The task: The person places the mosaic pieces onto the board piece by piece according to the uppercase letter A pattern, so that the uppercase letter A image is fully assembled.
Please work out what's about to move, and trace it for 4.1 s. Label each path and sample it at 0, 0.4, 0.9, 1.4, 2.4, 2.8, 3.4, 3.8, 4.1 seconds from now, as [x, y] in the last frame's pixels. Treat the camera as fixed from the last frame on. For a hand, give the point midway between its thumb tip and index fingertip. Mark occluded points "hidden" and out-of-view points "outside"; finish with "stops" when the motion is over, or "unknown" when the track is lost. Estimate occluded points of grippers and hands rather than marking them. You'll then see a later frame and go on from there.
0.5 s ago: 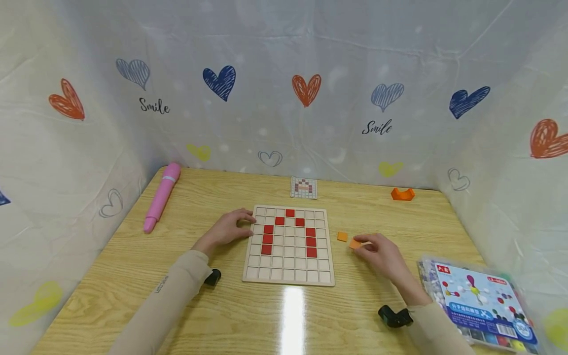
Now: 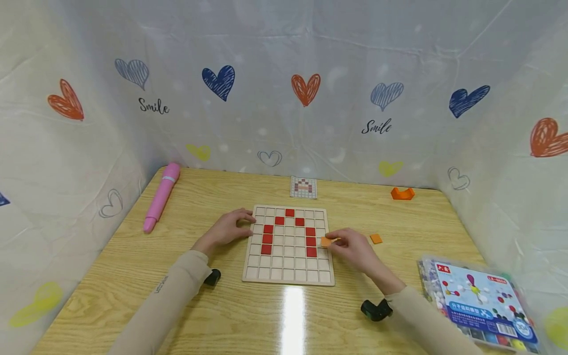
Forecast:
orange square mosaic tile: [326, 242] [304, 242] [286, 241] [280, 239] stops
right hand: [325, 243] [303, 242] [285, 240] [279, 239] [277, 240] [301, 236] [374, 235] stops

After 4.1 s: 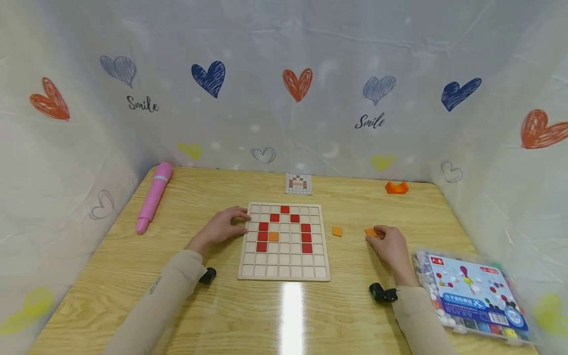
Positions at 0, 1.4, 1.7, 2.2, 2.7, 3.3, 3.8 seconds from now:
orange square mosaic tile: [371, 233] [367, 228] [362, 224] [351, 219] [332, 222] [298, 238] [288, 237]
right hand: [370, 233] [368, 228] [362, 223] [352, 220] [330, 224] [297, 239] [288, 237]

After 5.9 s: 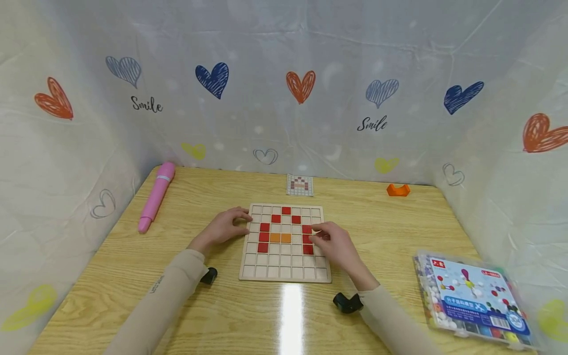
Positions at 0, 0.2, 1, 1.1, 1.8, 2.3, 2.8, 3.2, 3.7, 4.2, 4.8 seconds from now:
orange square mosaic tile: [338, 233] [338, 233] [338, 233] [338, 233] [338, 235] [335, 233] [318, 230] [302, 235] [298, 239] [297, 239] hidden
right hand: [308, 233] [326, 232] [343, 233] [341, 233] [337, 236] [335, 234] [317, 231] [302, 235] [296, 239] [296, 239] unknown

